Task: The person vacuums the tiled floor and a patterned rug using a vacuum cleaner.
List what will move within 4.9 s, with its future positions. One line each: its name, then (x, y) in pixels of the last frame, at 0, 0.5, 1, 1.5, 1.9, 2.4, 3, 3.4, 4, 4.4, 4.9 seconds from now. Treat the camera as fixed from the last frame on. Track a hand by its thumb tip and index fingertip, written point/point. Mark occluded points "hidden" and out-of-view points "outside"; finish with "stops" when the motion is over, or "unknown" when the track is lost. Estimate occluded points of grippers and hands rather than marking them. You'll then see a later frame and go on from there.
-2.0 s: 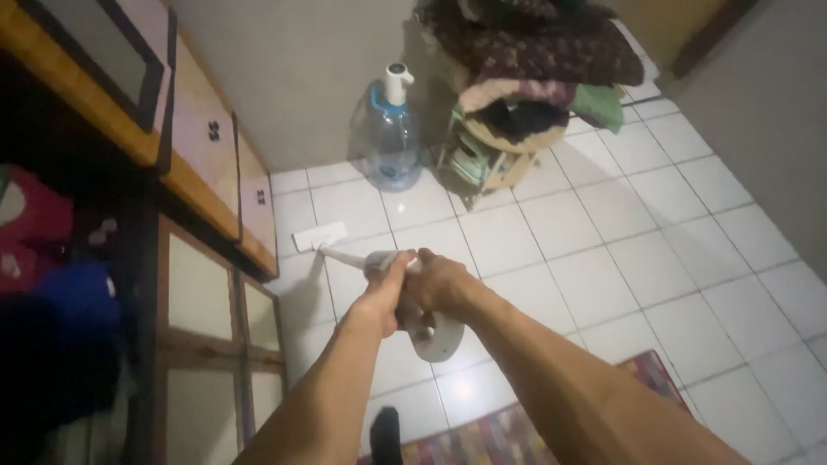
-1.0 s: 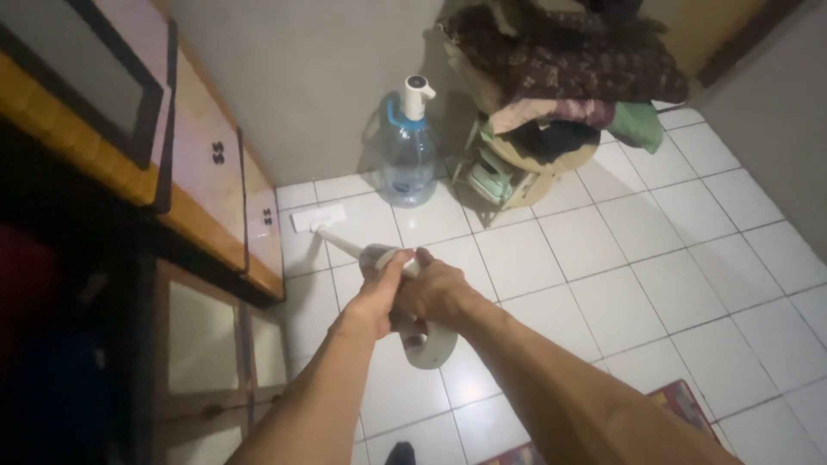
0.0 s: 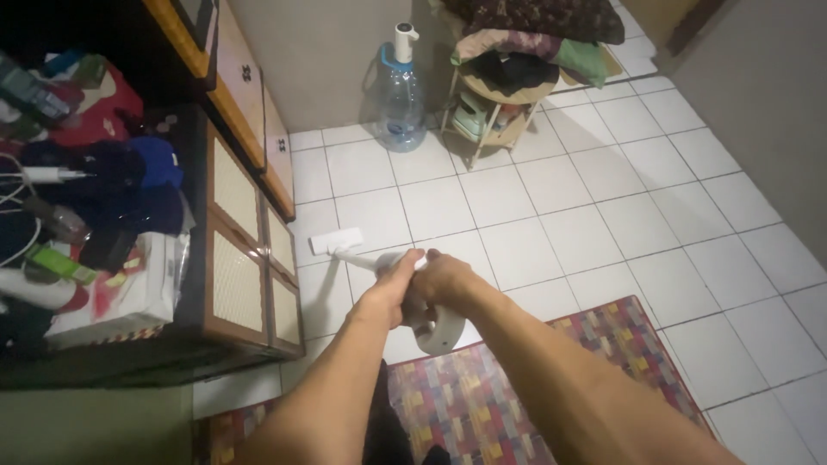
white stick vacuum cleaner: (386, 265) (389, 209) (367, 163) (373, 182) (406, 238) (407, 323) (396, 281) (398, 251) (382, 290) (375, 375) (380, 385)
left hand: (420, 249)/(417, 269) (418, 198)/(414, 223) (392, 153)/(388, 178) (403, 165)/(399, 195) (441, 228)/(432, 253) (446, 294)/(440, 321) (434, 263)/(434, 291) (437, 242)/(429, 262) (424, 278)/(405, 293) (426, 357)/(421, 379) (434, 361)/(436, 380)
right hand: (409, 294)/(413, 276) (399, 231)/(411, 220) (376, 191)/(416, 169) (394, 198)/(410, 182) (433, 252)/(453, 234) (434, 337)/(446, 321) (430, 304)/(440, 281) (425, 274)/(446, 249) (411, 317)/(435, 285) (415, 413)/(423, 373) (430, 413)/(436, 378)

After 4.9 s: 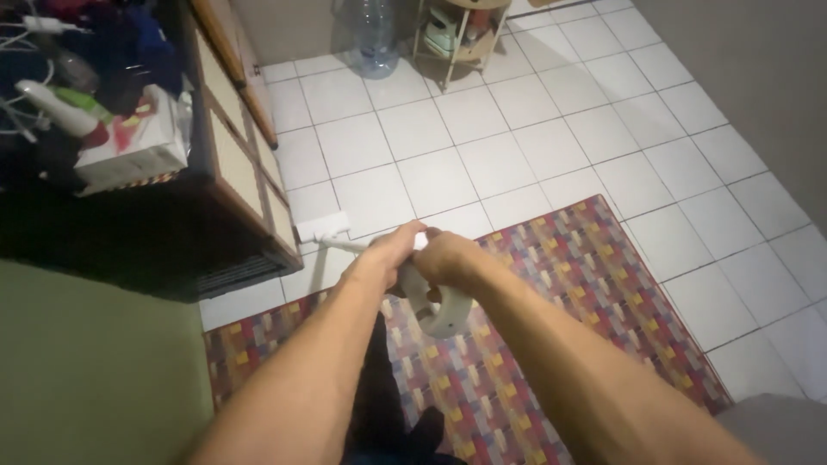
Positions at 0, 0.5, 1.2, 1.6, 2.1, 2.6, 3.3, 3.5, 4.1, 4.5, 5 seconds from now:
white stick vacuum cleaner: (379, 247) (379, 193) (423, 174) (490, 209) (491, 188) (461, 129) (494, 136) (529, 152) (593, 211) (573, 147) (552, 87)
left hand: (423, 223)/(426, 246) (415, 180)/(413, 202) (457, 167)/(425, 187) (530, 199)/(519, 218) (528, 176)/(520, 196) (493, 121)/(463, 143) (531, 128)/(509, 151) (566, 147)/(545, 169) (636, 201)/(630, 219) (610, 139)/(586, 161) (584, 82)/(538, 106)
right hand: (422, 256)/(426, 237) (410, 211)/(405, 197) (451, 210)/(460, 175) (527, 223)/(544, 205) (525, 209)/(537, 189) (488, 161)/(487, 144) (535, 174)/(526, 154) (572, 165)/(585, 149) (653, 221)/(656, 201) (618, 157)/(629, 141) (591, 99)/(595, 89)

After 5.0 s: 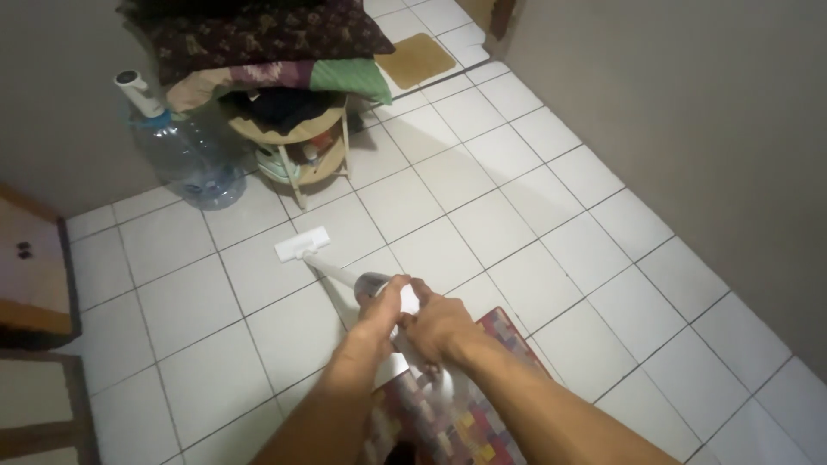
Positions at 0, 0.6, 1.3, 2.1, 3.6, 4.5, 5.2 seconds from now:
white stick vacuum cleaner: (371, 287) (447, 320) (528, 342) (476, 231) (611, 288) (550, 173) (624, 249)
left hand: (406, 278)/(373, 289) (487, 303)/(486, 312) (569, 317)/(561, 326) (502, 221)/(480, 240) (641, 268)/(630, 280) (579, 169)/(522, 190) (659, 226)/(633, 247)
right hand: (407, 317)/(421, 283) (489, 351)/(505, 309) (579, 364)/(580, 322) (516, 249)/(521, 220) (668, 309)/(659, 273) (597, 195)/(589, 164) (671, 260)/(658, 226)

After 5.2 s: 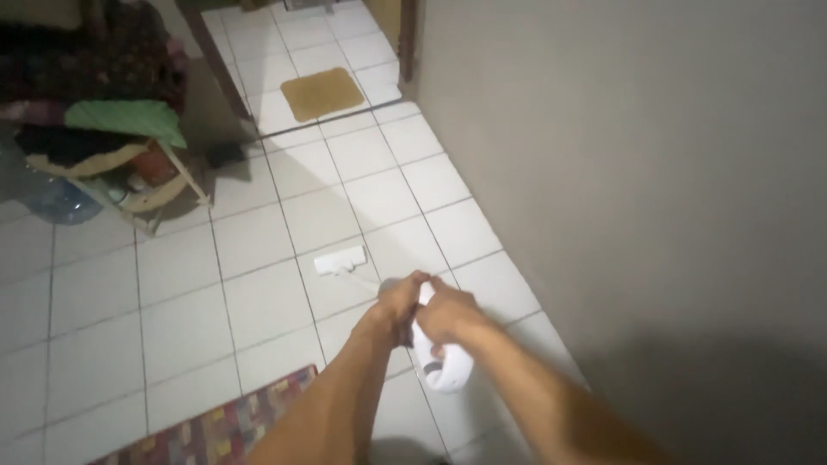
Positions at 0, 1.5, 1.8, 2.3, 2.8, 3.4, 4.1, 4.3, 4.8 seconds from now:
white stick vacuum cleaner: (390, 291) (420, 166) (437, 178) (488, 246) (500, 272) (484, 209) (485, 126) (484, 129) (495, 183)
left hand: (425, 272)/(421, 291) (445, 163)/(406, 181) (461, 176)/(422, 193) (516, 232)/(486, 255) (532, 255)/(526, 279) (509, 204)/(469, 219) (512, 114)/(472, 143) (512, 119)/(469, 145) (523, 169)/(476, 196)
right hand: (419, 307)/(434, 272) (448, 191)/(458, 160) (471, 198)/(474, 172) (526, 263)/(528, 234) (540, 289)/(540, 261) (516, 224)/(522, 203) (514, 133)/(516, 109) (520, 139)/(518, 122) (533, 191)/(529, 170)

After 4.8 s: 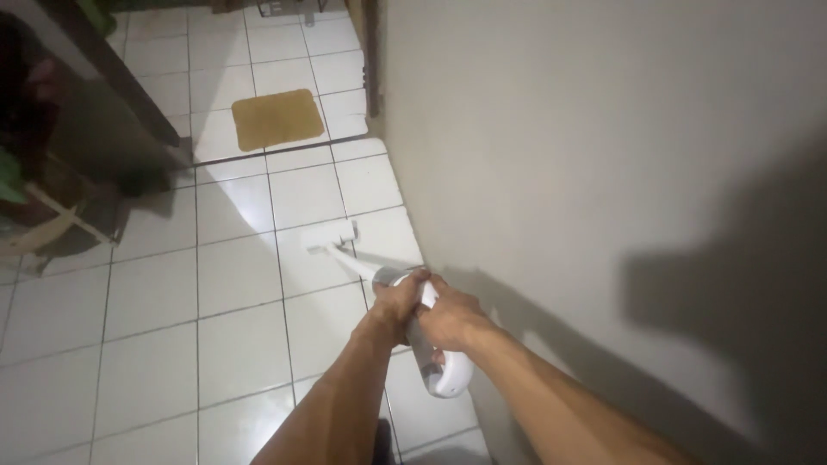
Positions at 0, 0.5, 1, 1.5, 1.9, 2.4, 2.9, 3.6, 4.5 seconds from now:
white stick vacuum cleaner: (388, 280) (392, 421) (378, 448) (369, 286) (366, 274) (375, 298) (290, 374) (99, 368) (79, 337)
left hand: (426, 269)/(380, 282) (445, 411)/(437, 427) (431, 431)/(419, 439) (410, 279)/(367, 288) (406, 264)/(362, 280) (409, 272)/(391, 294) (313, 314)/(329, 334) (96, 299)/(135, 340) (36, 301)/(90, 313)
right hand: (418, 308)/(432, 271) (428, 459)/(444, 405) outside/(433, 434) (396, 319)/(418, 281) (398, 294)/(410, 262) (425, 313)/(424, 275) (341, 366)/(325, 321) (118, 319)/(103, 291) (79, 260)/(38, 278)

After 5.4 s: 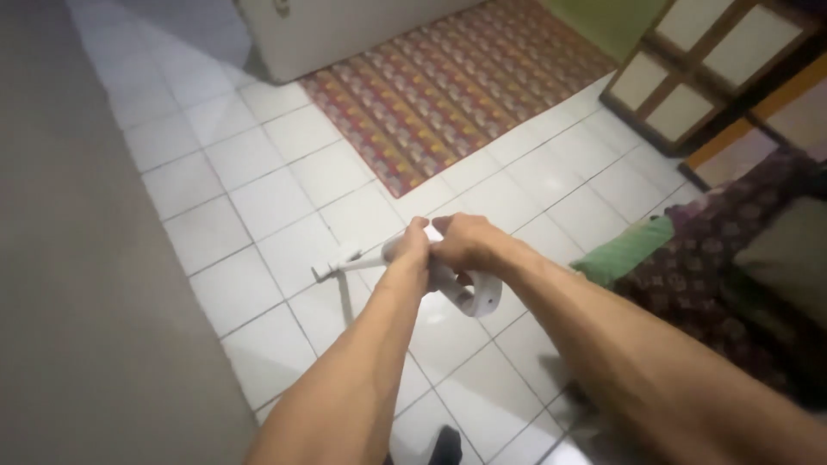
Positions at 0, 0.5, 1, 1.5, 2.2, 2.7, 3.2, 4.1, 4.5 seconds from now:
white stick vacuum cleaner: (394, 251) (363, 269) (325, 191) (277, 131) (325, 181) (345, 226) (285, 168) (258, 144) (287, 189)
left hand: (417, 221)/(419, 246) (386, 236)/(402, 257) (348, 163)/(360, 191) (296, 118)/(310, 153) (340, 162)/(365, 195) (345, 196)/(361, 226) (306, 155)/(319, 185) (277, 125)/(275, 156) (308, 169)/(333, 205)
right hand: (424, 249)/(434, 229) (396, 267)/(403, 238) (348, 181)/(359, 161) (300, 151)/(312, 116) (366, 206)/(361, 162) (367, 235)/(368, 202) (313, 192)/(305, 171) (294, 175)/(279, 159) (328, 218)/(317, 189)

